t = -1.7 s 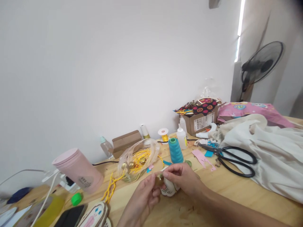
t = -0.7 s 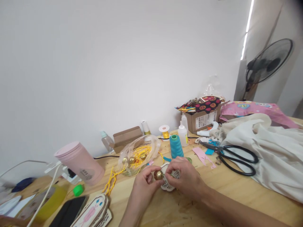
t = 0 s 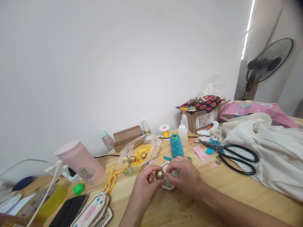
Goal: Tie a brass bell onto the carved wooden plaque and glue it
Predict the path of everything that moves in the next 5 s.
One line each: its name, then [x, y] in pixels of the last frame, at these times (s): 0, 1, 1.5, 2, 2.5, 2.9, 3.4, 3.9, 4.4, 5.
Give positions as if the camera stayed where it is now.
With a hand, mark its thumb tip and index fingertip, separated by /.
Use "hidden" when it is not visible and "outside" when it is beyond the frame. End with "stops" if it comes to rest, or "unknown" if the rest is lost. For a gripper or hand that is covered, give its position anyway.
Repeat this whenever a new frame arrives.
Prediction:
brass bell: [160, 175] [160, 175] hidden hidden hidden hidden hidden hidden [153, 173] [157, 171]
left hand: [164, 180]/[162, 169] [164, 179]/[162, 169] [157, 169]/[159, 172] [164, 170]/[165, 181] [163, 173]/[165, 178] [161, 168]/[159, 186] [163, 169]/[167, 168] [162, 167]/[164, 173] [156, 175]/[156, 165] [156, 167]/[160, 162]
right hand: [168, 173]/[168, 177] [166, 173]/[167, 179] [166, 168]/[163, 173] [164, 173]/[162, 179] [164, 174]/[162, 179] [164, 174]/[162, 182] [163, 171]/[161, 176] [162, 176]/[162, 179] [163, 170]/[163, 175] [168, 169]/[166, 174]

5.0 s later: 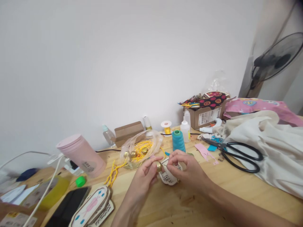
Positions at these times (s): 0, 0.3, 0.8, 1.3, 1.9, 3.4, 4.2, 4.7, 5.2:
brass bell: [159, 166] [160, 167] [161, 168] [162, 168] [161, 168] [164, 169] [165, 176] stops
left hand: [157, 162]/[161, 157] [158, 162]/[163, 157] [159, 163]/[163, 158] [161, 163]/[165, 159] [163, 166]/[161, 166] [164, 171]/[162, 166] [160, 175]/[164, 182] [157, 179]/[164, 185] [158, 176]/[159, 177]
right hand: [169, 165]/[168, 169] [169, 169]/[168, 173] [169, 168]/[167, 172] [168, 169]/[166, 172] [169, 169]/[166, 175] [167, 176]/[159, 164] [168, 184]/[161, 175] [168, 187]/[161, 177] [168, 185]/[161, 174]

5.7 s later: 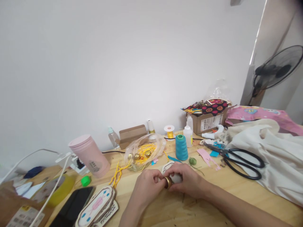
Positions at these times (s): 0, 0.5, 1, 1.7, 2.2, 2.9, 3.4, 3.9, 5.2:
brass bell: [168, 182] [168, 180] [170, 189] [172, 187] [182, 175] [181, 175] [182, 179] [181, 179] hidden
left hand: [161, 181]/[163, 185] [163, 178]/[162, 186] [163, 173]/[162, 181] [163, 166]/[164, 175] [182, 184]/[181, 179] [182, 182]/[180, 181] [162, 166]/[164, 157] [168, 169]/[162, 156] [173, 172]/[172, 158]
right hand: [171, 190]/[164, 177] [171, 186]/[166, 178] [180, 195]/[170, 182] [167, 177]/[167, 182] [176, 164]/[174, 167] [175, 163]/[173, 167] [174, 170]/[170, 171] [172, 173]/[168, 172] [173, 170]/[171, 174]

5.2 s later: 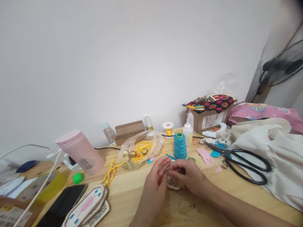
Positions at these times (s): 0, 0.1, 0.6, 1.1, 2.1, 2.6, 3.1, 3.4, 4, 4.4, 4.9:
left hand: [170, 174]/[169, 159] [169, 173]/[170, 162] [168, 170]/[167, 166] [171, 173]/[171, 167] [167, 170]/[166, 165] [169, 169]/[170, 169] [168, 169]/[168, 169] [167, 167]/[167, 170] [163, 165]/[165, 168] [162, 165]/[162, 164] [162, 164]/[163, 164]
right hand: [170, 171]/[167, 176] [169, 171]/[168, 176] [171, 171]/[167, 173] [171, 168]/[169, 170] [170, 168]/[167, 170] [169, 170]/[168, 173] [170, 166]/[168, 171] [170, 168]/[168, 170] [169, 170]/[169, 171] [169, 169]/[169, 170] [169, 171]/[169, 172]

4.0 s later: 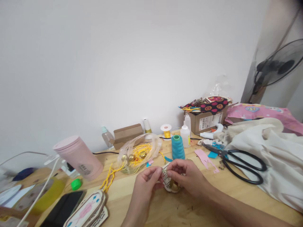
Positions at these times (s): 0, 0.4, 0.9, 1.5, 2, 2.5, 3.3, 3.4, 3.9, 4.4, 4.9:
left hand: [161, 168]/[163, 171] [159, 168]/[160, 167] [160, 167]/[161, 167] [160, 169]/[160, 172] [160, 168]/[163, 170] [165, 173]/[165, 172] [167, 176]/[167, 179] [168, 176]/[167, 180] [168, 177]/[168, 185] [168, 176]/[169, 181] [173, 182]/[173, 180]
right hand: [167, 173]/[167, 174] [167, 172]/[167, 173] [166, 173]/[166, 175] [166, 174]/[167, 176] [166, 174]/[167, 176] [166, 174]/[167, 175] [166, 178]/[163, 176] [166, 179]/[161, 178] [166, 183]/[164, 182] [166, 177]/[167, 179] [168, 172]/[169, 175]

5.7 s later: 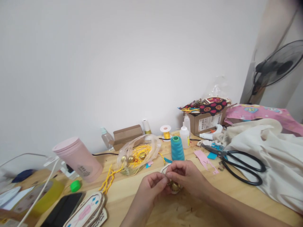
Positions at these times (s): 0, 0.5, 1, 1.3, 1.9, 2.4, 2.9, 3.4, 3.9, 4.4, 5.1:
brass bell: [175, 187] [174, 187] [171, 187] [170, 186] [169, 187] [168, 187] [168, 187] [165, 186] [165, 184] [168, 195] [164, 184]
left hand: [169, 178]/[170, 181] [168, 178]/[169, 182] [165, 174]/[165, 178] [165, 174]/[165, 177] [162, 174]/[159, 174] [149, 167]/[151, 169] [170, 180]/[171, 183] [165, 175]/[165, 178] [166, 175]/[167, 179] [171, 180]/[176, 183] [164, 174]/[165, 173]
right hand: [166, 174]/[167, 176] [166, 176]/[165, 176] [166, 180]/[164, 176] [165, 179]/[167, 179] [164, 183]/[166, 185] [165, 180]/[169, 179] [165, 178]/[169, 178] [167, 173]/[169, 174] [166, 173]/[165, 177] [165, 176]/[164, 179] [166, 195]/[160, 184]

